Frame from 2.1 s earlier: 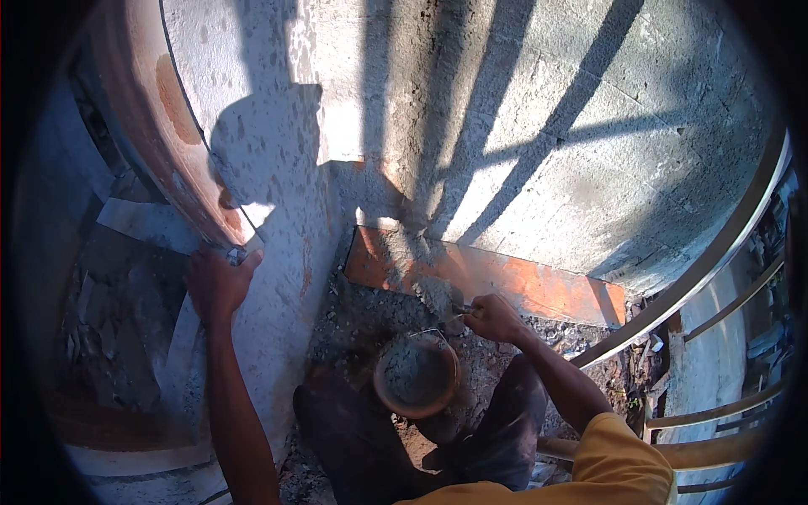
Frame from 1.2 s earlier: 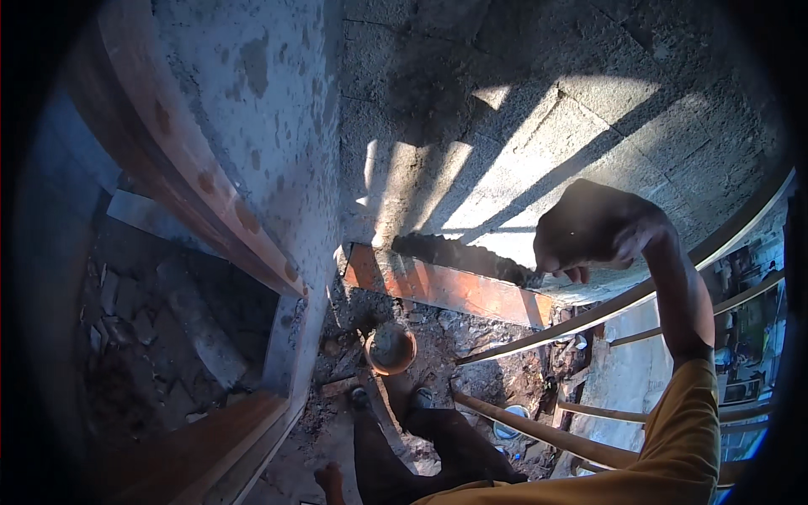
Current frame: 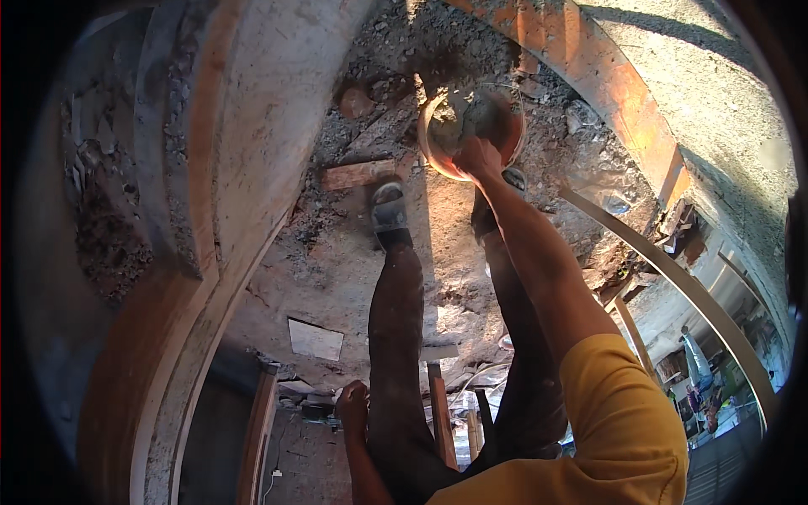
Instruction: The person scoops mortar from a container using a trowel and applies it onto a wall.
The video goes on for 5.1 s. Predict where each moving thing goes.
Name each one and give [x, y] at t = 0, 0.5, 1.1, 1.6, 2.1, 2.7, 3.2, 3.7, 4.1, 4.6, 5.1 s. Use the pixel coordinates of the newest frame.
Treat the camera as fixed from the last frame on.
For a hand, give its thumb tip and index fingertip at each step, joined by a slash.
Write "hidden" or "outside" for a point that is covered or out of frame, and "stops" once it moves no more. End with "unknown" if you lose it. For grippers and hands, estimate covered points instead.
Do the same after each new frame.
steel trowel with wooden handle: [472, 128] [649, 76] hidden [540, 157] [475, 132] [694, 105] [764, 112] [620, 105] [410, 176] [474, 138] [461, 117]
left hand: [359, 384]/[362, 382] [382, 354]/[389, 335] [363, 364]/[373, 360] [373, 387]/[376, 381] [350, 402]/[358, 399] [359, 382]/[368, 375] [360, 364]/[368, 363] [375, 296]/[381, 295] [371, 317]/[366, 312] [372, 330]/[374, 330] [381, 286]/[379, 286]
right hand: [465, 151]/[470, 152] [657, 142]/[663, 145] unknown

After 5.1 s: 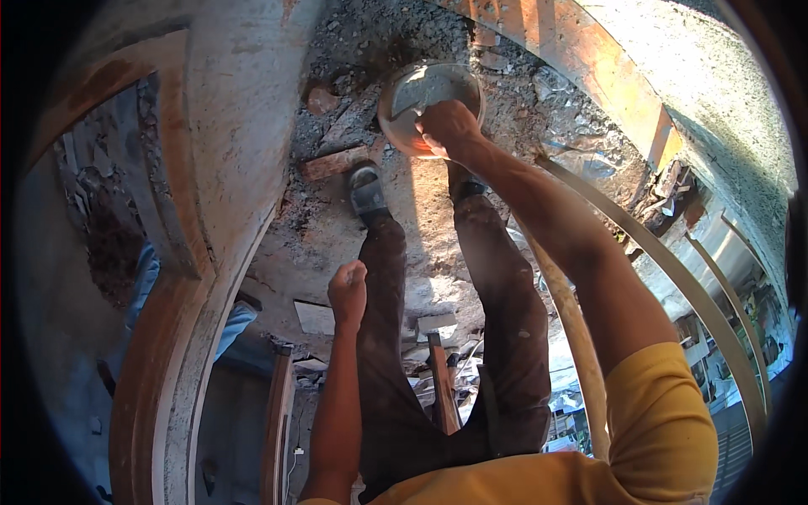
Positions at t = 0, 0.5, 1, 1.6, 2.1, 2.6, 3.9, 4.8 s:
orange mortar bucket: [429, 107] [435, 108] [445, 130] [509, 254] [535, 438] outside outside outside
steel trowel with wooden handle: [422, 98] [509, 165] [514, 169] [483, 189] [608, 297] outside [592, 425] hidden
left hand: [362, 264]/[361, 264] [405, 89]/[387, 74] [404, 121]/[394, 111] [434, 259]/[420, 258] [450, 380]/[419, 373] [393, 454]/[375, 433] [353, 467]/[334, 425] [310, 465]/[306, 437]
right hand: [435, 135]/[436, 132] [501, 203]/[509, 194] [497, 208]/[501, 204] [508, 245]/[508, 232] [598, 351]/[607, 328] [661, 500]/[678, 467] [587, 447]/[614, 409] unknown

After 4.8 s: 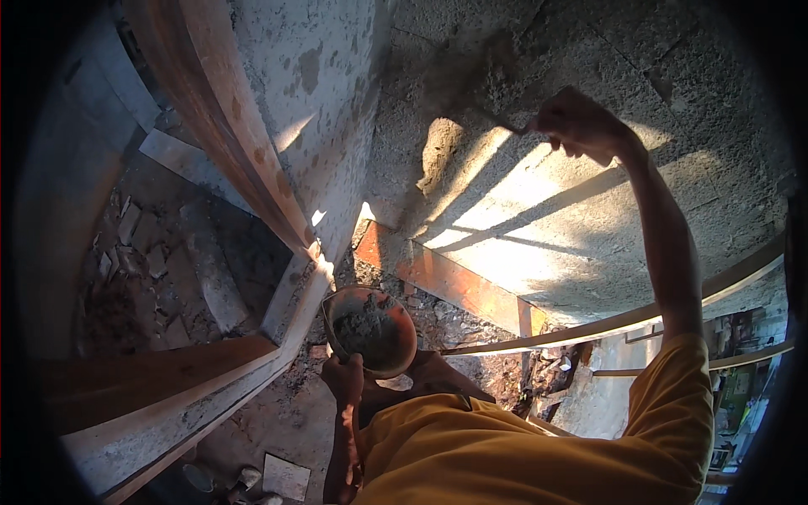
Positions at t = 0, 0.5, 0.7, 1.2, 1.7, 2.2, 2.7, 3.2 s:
orange mortar bucket: [371, 332] [393, 309] [385, 310] [351, 329] [361, 326] [393, 308] [364, 332] [375, 328]
steel trowel with wooden handle: [497, 120] [407, 311] [426, 299] [541, 181] [458, 183] [417, 314] [509, 155] [440, 260]
left hand: [354, 355]/[350, 359] [372, 334]/[362, 343] [360, 336]/[355, 342] [335, 355]/[330, 355] [341, 350]/[335, 353] [364, 333]/[358, 340] [347, 360]/[341, 365] [355, 351]/[349, 354]
right hand: [534, 121]/[540, 134] [431, 326]/[432, 322] [444, 317]/[452, 315] [617, 192]/[607, 193] [495, 179]/[514, 190] [443, 329]/[449, 327] [558, 166]/[559, 177] [475, 270]/[478, 257]

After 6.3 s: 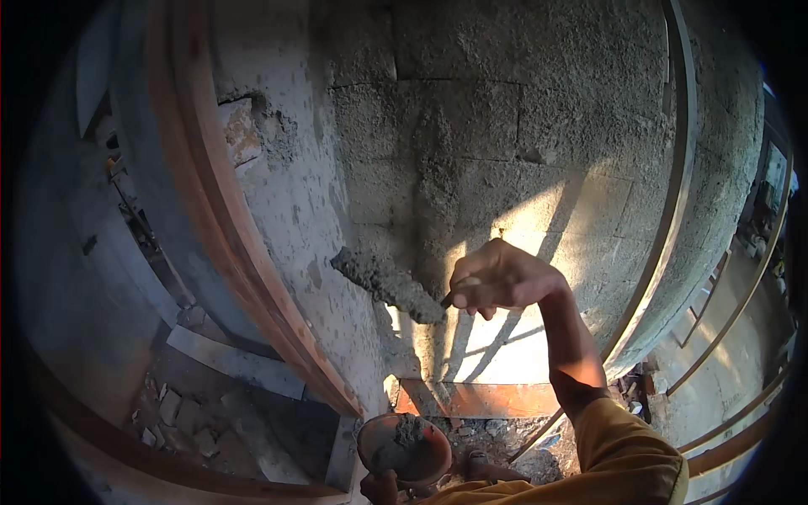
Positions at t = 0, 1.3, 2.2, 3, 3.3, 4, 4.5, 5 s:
orange mortar bucket: [404, 451] [454, 433] [390, 454] [437, 443] [451, 437] [424, 444] [411, 460] [442, 430]
steel trowel with wooden handle: [401, 290] [462, 439] [421, 196] [433, 449] [461, 442] [472, 331] [464, 132] [453, 411]
left hand: [390, 467]/[384, 470] [441, 455]/[432, 464] [380, 468]/[375, 475] [425, 464]/[417, 471] [438, 454]/[429, 461] [409, 466]/[406, 469] [404, 481]/[401, 485] [428, 452]/[422, 459]
right hand: [462, 305]/[461, 302] [471, 460]/[477, 456] [477, 185]/[467, 196] [450, 454]/[452, 449] [470, 458]/[473, 453] [507, 342]/[516, 334] [486, 141]/[497, 150] [476, 409]/[478, 405]

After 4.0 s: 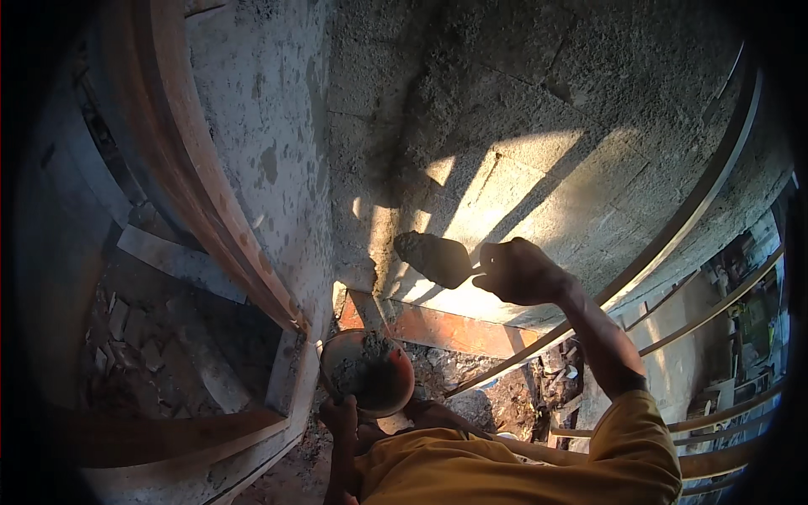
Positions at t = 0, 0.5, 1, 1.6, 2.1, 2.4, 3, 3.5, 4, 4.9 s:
orange mortar bucket: [366, 374] [351, 389] [386, 362] [411, 343] [374, 368] [353, 381] [390, 364] [412, 346] [365, 383] [367, 389]
steel trowel with wooden handle: [441, 261] [486, 33] [400, 343] [412, 335] [422, 292] [409, 246] [401, 347] [432, 324] [428, 145] [467, 147]
left hand: [349, 398]/[346, 401] [344, 413]/[341, 416] [370, 386]/[364, 391] [391, 367]/[382, 376] [356, 395]/[354, 401] [341, 409]/[340, 414] [370, 388]/[363, 393] [389, 368]/[383, 375] [354, 407]/[349, 413] [354, 416]/[350, 421]
right hand: [478, 283]/[489, 276] [512, 50]/[520, 65] [426, 344]/[428, 339] [431, 373]/[435, 372] [459, 307]/[470, 300] [443, 238]/[451, 244] [422, 369]/[422, 365] [463, 338]/[472, 329] [464, 157]/[464, 156] [494, 153]/[499, 156]

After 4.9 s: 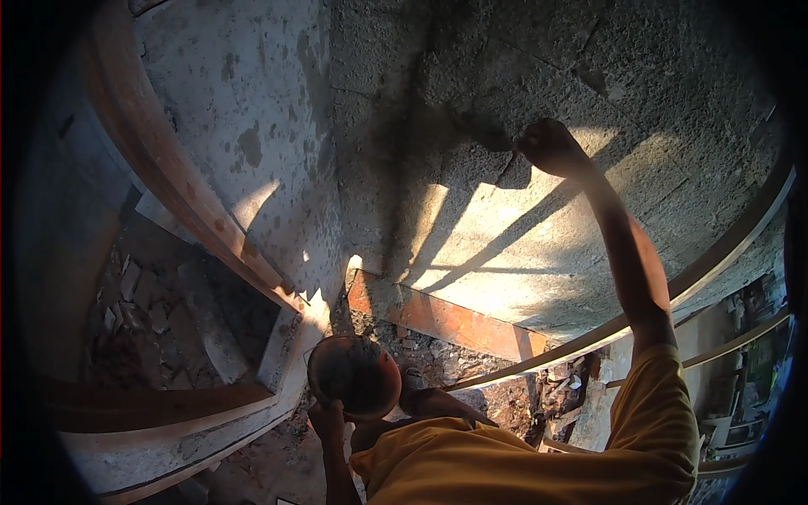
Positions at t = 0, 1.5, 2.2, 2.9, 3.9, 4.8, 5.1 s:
orange mortar bucket: [355, 377] [344, 358] [384, 344] [387, 352] [348, 350] [317, 340] [354, 347]
steel trowel with wooden handle: [490, 135] [368, 351] [406, 329] [405, 349] [417, 186] [347, 256] [355, 351]
left hand: [336, 403]/[333, 407] [324, 381]/[318, 388] [359, 355]/[346, 358] [363, 364]/[352, 367] [327, 368]/[323, 370] [306, 369]/[304, 376] [339, 367]/[328, 371]
right hand: [519, 145]/[525, 149] [394, 370]/[399, 370] [408, 354]/[409, 354] [416, 371]/[415, 376] [444, 236]/[459, 229] [371, 261]/[369, 268] [370, 366]/[377, 365]

